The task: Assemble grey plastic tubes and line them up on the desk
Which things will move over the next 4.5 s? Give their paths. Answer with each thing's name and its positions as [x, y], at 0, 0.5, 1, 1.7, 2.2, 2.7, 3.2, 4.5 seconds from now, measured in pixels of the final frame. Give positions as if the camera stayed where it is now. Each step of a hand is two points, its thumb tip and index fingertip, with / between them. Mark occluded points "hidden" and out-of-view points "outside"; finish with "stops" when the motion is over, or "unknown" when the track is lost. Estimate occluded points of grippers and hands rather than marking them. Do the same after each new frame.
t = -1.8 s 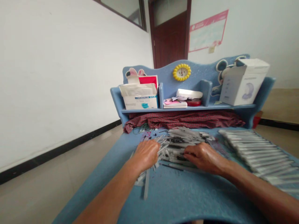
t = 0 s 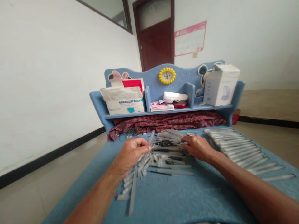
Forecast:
grey plastic pen tube: [151, 141] [156, 144] [155, 145] [152, 145] [151, 145] [152, 145] [155, 147] [155, 143]
thin black pen refill: hidden hidden hidden [174, 141] [178, 132] [177, 132] [174, 137] hidden
left hand: [152, 147]/[149, 151] [157, 152]/[156, 151] [156, 151]/[154, 151] [151, 151]/[151, 152] [149, 151]/[149, 153] [149, 152]/[150, 154] [151, 154]/[152, 156] [156, 149]/[155, 148]
right hand: [184, 144]/[183, 144] [178, 153]/[176, 154] [182, 147]/[181, 149] [183, 141]/[182, 145] [191, 127]/[190, 130] [190, 128]/[190, 130] [188, 130]/[188, 132] [184, 144]/[184, 147]

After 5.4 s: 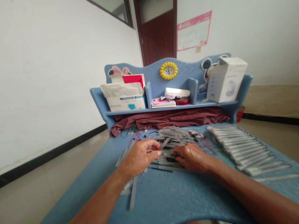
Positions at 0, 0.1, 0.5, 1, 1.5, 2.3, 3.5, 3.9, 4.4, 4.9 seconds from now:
grey plastic pen tube: [162, 146] [162, 147] [164, 151] [165, 153] [166, 155] [164, 162] [167, 156] stops
left hand: [162, 153]/[161, 152] [162, 154]/[161, 152] [162, 158]/[163, 158] [164, 160]/[164, 160] [166, 162]/[165, 160] [170, 161]/[168, 159] [165, 163]/[165, 163] [166, 164]/[166, 164] [166, 165]/[166, 164] [164, 163]/[165, 164]
right hand: [179, 158]/[177, 159] [178, 157]/[177, 159] [179, 141]/[177, 142] [179, 139]/[178, 140] [178, 140]/[177, 140] [177, 141]/[175, 141] [175, 147]/[179, 152] [175, 144]/[181, 156] [173, 147]/[182, 157] [171, 150]/[183, 158]

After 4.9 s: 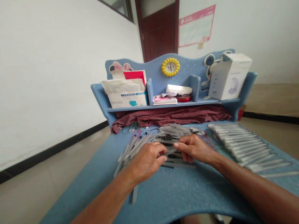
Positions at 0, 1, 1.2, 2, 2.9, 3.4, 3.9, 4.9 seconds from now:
grey plastic pen tube: [168, 153] [156, 141] [152, 140] [177, 145] [179, 144] [177, 141] [171, 139] [177, 129]
left hand: [165, 159]/[166, 160] [162, 142]/[159, 143] [158, 140]/[155, 141] [164, 151]/[165, 140] [164, 154]/[168, 153] [163, 147]/[165, 148] [159, 141]/[158, 143] [155, 132]/[153, 135]
right hand: [173, 146]/[184, 154] [176, 166]/[179, 168] [175, 162]/[177, 165] [192, 143]/[196, 148] [192, 142]/[199, 148] [193, 140]/[199, 145] [187, 138]/[194, 146] [178, 135]/[177, 133]

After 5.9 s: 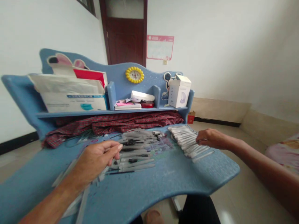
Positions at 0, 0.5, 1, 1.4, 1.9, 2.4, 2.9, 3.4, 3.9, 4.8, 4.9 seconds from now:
grey plastic pen tube: [201, 151] [202, 155] [199, 156] [195, 156] stops
left hand: [123, 147]/[121, 153] [123, 150]/[121, 155] [122, 152]/[122, 158] [119, 152]/[119, 158] [120, 156]/[124, 152] [117, 153]/[121, 150] [111, 154]/[116, 150] [117, 157]/[122, 155] [118, 157]/[123, 156] [125, 154]/[128, 151] [125, 154]/[128, 152]
right hand: [198, 142]/[197, 145] [203, 147]/[201, 149] unknown

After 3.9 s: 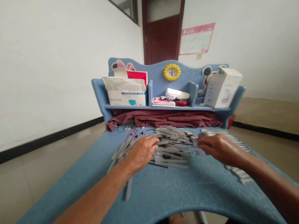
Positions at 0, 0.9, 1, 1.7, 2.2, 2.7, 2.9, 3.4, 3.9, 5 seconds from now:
grey plastic pen tube: hidden [165, 138] [165, 138] [166, 144] [167, 143] [169, 144] [169, 145] [170, 149] [173, 151] [173, 153]
left hand: [156, 146]/[160, 146] [164, 145]/[166, 143] [164, 145]/[166, 144] [164, 150]/[167, 150] [164, 150]/[167, 151] [166, 153]/[170, 152] [168, 153]/[170, 154] [173, 155]/[174, 157] [171, 158]/[172, 159] [165, 160]/[170, 165]
right hand: [200, 145]/[200, 151] [186, 148]/[184, 152] [187, 151]/[184, 155] [183, 154]/[180, 156] [178, 144]/[178, 144] [180, 139]/[178, 138] [179, 139]/[178, 137] [179, 140]/[177, 138] [181, 148]/[183, 148] [180, 151]/[182, 155]

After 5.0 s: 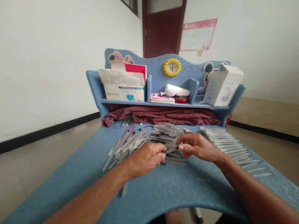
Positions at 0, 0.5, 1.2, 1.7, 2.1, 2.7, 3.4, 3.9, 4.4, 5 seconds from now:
grey plastic pen tube: [171, 150] [170, 151] [171, 150] [171, 152] [171, 153] [171, 149] [177, 149] [179, 149] [169, 153] [169, 150]
left hand: [162, 157]/[167, 162] [162, 157]/[167, 162] [163, 159]/[166, 163] [163, 159]/[166, 163] [164, 159]/[165, 162] [164, 153]/[166, 153] [154, 147]/[154, 150] [149, 148]/[150, 152] [144, 153]/[141, 156] [146, 154]/[145, 157]
right hand: [178, 149]/[179, 152] [177, 150]/[181, 154] [177, 150]/[183, 157] [176, 151]/[183, 158] [175, 151]/[185, 160] [174, 149]/[180, 155] [190, 147]/[196, 152] [192, 148]/[197, 153] [181, 154]/[188, 160] [183, 151]/[188, 156]

